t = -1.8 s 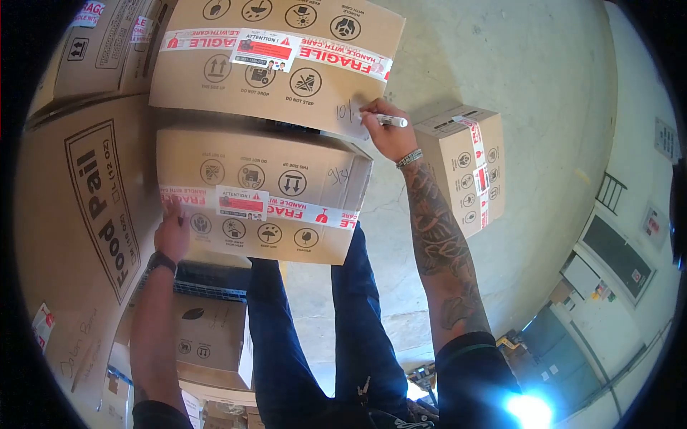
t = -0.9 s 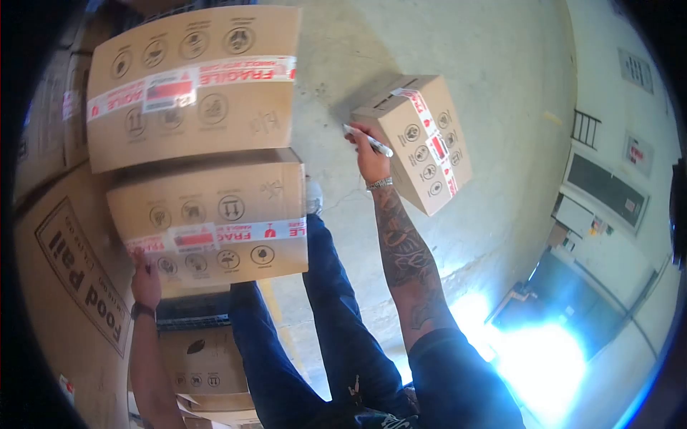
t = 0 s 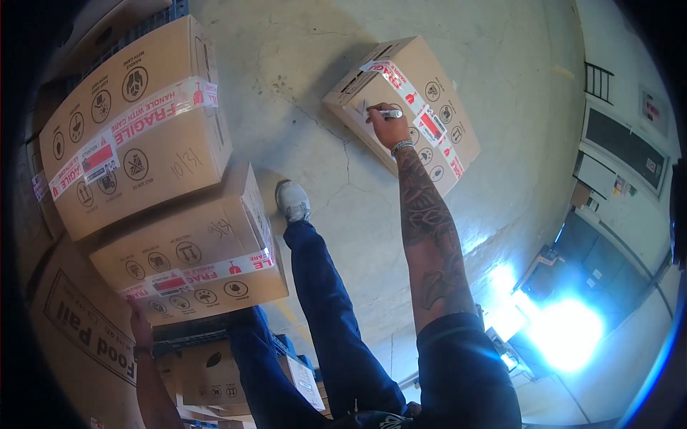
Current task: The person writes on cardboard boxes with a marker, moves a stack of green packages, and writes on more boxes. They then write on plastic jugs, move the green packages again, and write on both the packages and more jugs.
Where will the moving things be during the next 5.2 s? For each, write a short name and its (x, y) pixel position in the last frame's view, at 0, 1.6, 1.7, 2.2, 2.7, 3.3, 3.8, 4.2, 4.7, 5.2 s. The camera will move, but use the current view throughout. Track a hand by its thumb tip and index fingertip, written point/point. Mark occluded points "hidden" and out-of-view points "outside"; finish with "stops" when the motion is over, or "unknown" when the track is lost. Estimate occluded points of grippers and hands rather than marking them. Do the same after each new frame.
white marker pen: (386, 114) (418, 175) (402, 195) (288, 231) (249, 175) (190, 69) (370, 99) (442, 128) (483, 149) (483, 146)
cardboard box with fragile tape: (410, 113) (410, 113) (410, 113) (410, 113) (410, 113) (410, 113) (410, 113) (410, 113) (411, 120) (399, 124)
cardboard box with fragile tape: (191, 257) (191, 257) (191, 257) (190, 258) (208, 262) (165, 261) (172, 268) stops
left hand: (136, 303)/(135, 298) (153, 298)/(152, 285) (178, 301)/(180, 294) (189, 330)/(183, 322) (199, 330)/(205, 323) (176, 310)/(187, 304) (197, 324)/(206, 324) (240, 269)/(235, 255) (342, 91)/(337, 101) (333, 121)/(340, 121)
right hand: (374, 109)/(373, 108) (406, 163)/(404, 158) (390, 183)/(389, 174) (275, 231)/(272, 224) (264, 236)/(257, 235) (154, 67)/(185, 57) (339, 143)/(347, 134) (476, 195)/(481, 193) (478, 142)/(479, 149) (481, 145)/(470, 143)

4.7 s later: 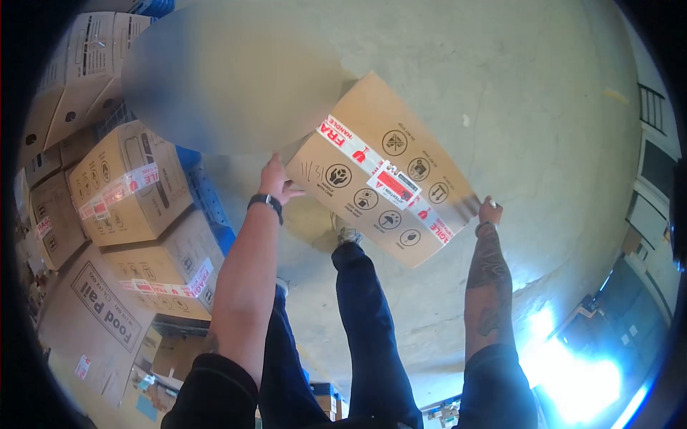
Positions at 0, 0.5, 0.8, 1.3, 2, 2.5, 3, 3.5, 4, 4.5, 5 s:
white marker pen: (492, 203) (444, 219) (360, 245) (68, 302) outside hidden hidden hidden hidden hidden hidden
cardboard box with fragile tape: (384, 172) (364, 178) (267, 236) (81, 288) (81, 288) (81, 288) (81, 288) (81, 288) (81, 288) hidden hidden
left hand: (279, 154)/(286, 159) (270, 185)/(283, 183) (175, 322)/(189, 309) (111, 390)/(115, 376) unknown
right hand: (484, 194)/(489, 201) (482, 200)/(471, 197) (467, 212)/(450, 205) (64, 303)/(76, 289) unknown

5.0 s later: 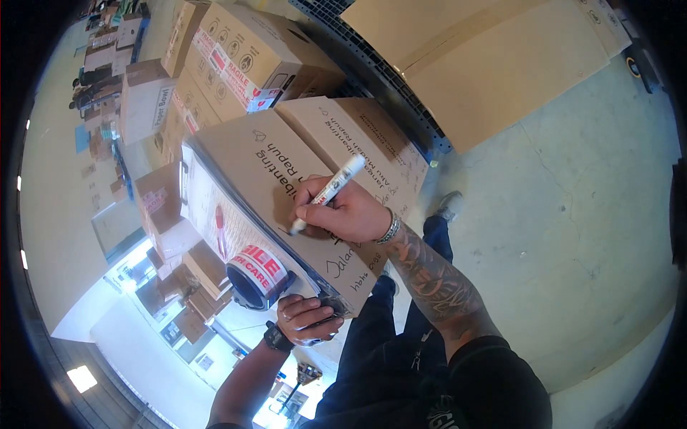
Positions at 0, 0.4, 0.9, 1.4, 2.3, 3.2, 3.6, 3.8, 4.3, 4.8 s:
white marker pen: (328, 193) (333, 185) (331, 179) (363, 156) (381, 147) (387, 145) (387, 145) (386, 146) (388, 146) (415, 148)
right hand: (301, 211)/(300, 216) (305, 200)/(306, 207) (305, 191)/(310, 201) (343, 161)/(339, 167) (366, 149)/(362, 156) (372, 146)/(370, 155) (371, 145)/(369, 154) (371, 146)/(369, 154) (372, 146)/(371, 153) (406, 146)/(396, 148)

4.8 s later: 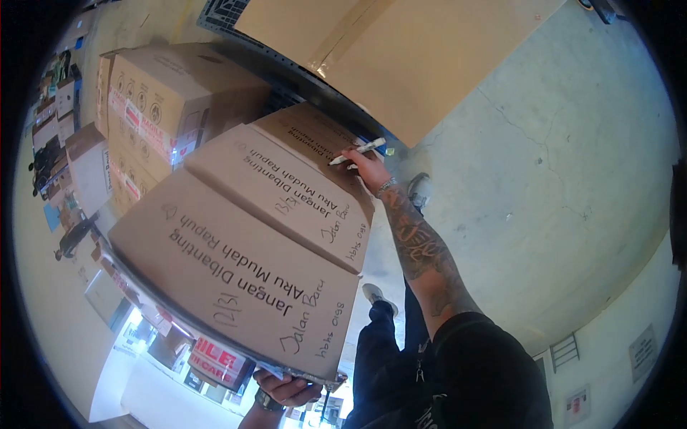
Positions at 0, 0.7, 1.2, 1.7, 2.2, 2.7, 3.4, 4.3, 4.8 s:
white marker pen: (359, 151) (351, 147) (352, 147) (355, 148) (372, 141) (355, 133) (357, 130) (366, 135) (451, 167)
left hand: (323, 393)/(322, 388) (318, 390)/(308, 383) (322, 385)/(313, 376) (321, 382)/(313, 370) (316, 372)/(310, 360) (312, 362)/(307, 348) (309, 361)/(306, 346) (305, 366)/(304, 351) (307, 394)/(307, 379)
right hand: (347, 152)/(337, 157) (339, 151)/(333, 159) (340, 150)/(337, 160) (344, 151)/(340, 157) (366, 141)/(360, 144) (350, 129)/(349, 132) (351, 127)/(350, 131) (363, 130)/(362, 134) (435, 157)/(427, 154)

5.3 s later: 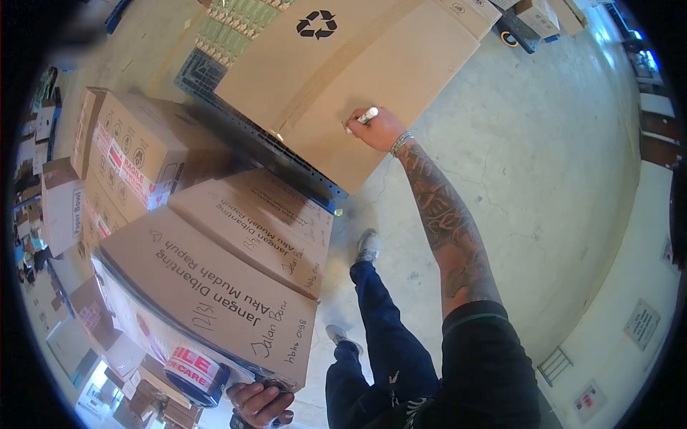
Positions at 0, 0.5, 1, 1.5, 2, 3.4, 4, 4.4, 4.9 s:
white marker pen: (363, 119) (366, 116) (375, 112) (385, 114) (491, 251) (609, 79) (494, 5) outside outside
right hand: (350, 124)/(350, 125) (357, 118)/(357, 123) (365, 113)/(364, 118) (376, 115)/(377, 119) (483, 250)/(478, 254) (602, 68)/(596, 68) outside outside outside

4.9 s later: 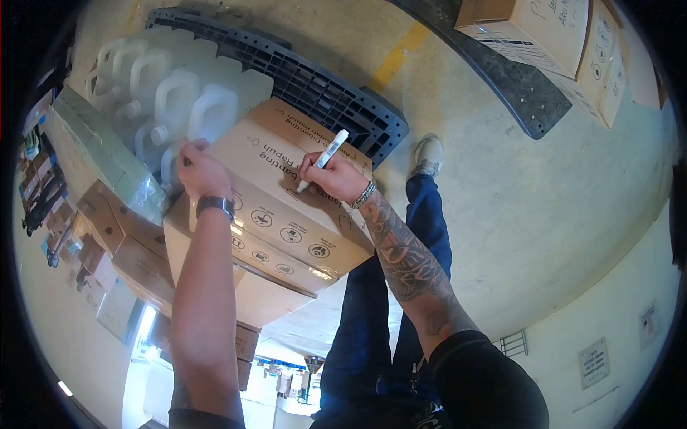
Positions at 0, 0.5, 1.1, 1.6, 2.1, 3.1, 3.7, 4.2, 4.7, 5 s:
white marker pen: (323, 160) (324, 159) (326, 154) (334, 128) (335, 127) (341, 128) (379, 133) (536, 198) (499, 266) (537, 294)
wrapped stack of green packages: (110, 156) (110, 156) (110, 156) (110, 156) (110, 156) (110, 156) (110, 156) (125, 166) (128, 165) (73, 176)
left hand: (186, 142)/(204, 143) (186, 141)/(203, 143) (188, 142)/(204, 144) (186, 140)/(204, 141) (187, 140)/(205, 144) (187, 138)/(204, 141) (182, 145)/(200, 144) (123, 205)/(135, 192) (116, 209)/(132, 197) (57, 294)/(62, 287)
right hand: (303, 175)/(302, 181) (307, 175)/(307, 180) (308, 169)/(309, 176) (321, 131)/(318, 136) (320, 131)/(317, 138) (328, 128)/(326, 137) (364, 130)/(364, 138) (516, 190)/(515, 189) (479, 261)/(480, 254) (515, 290)/(515, 282)

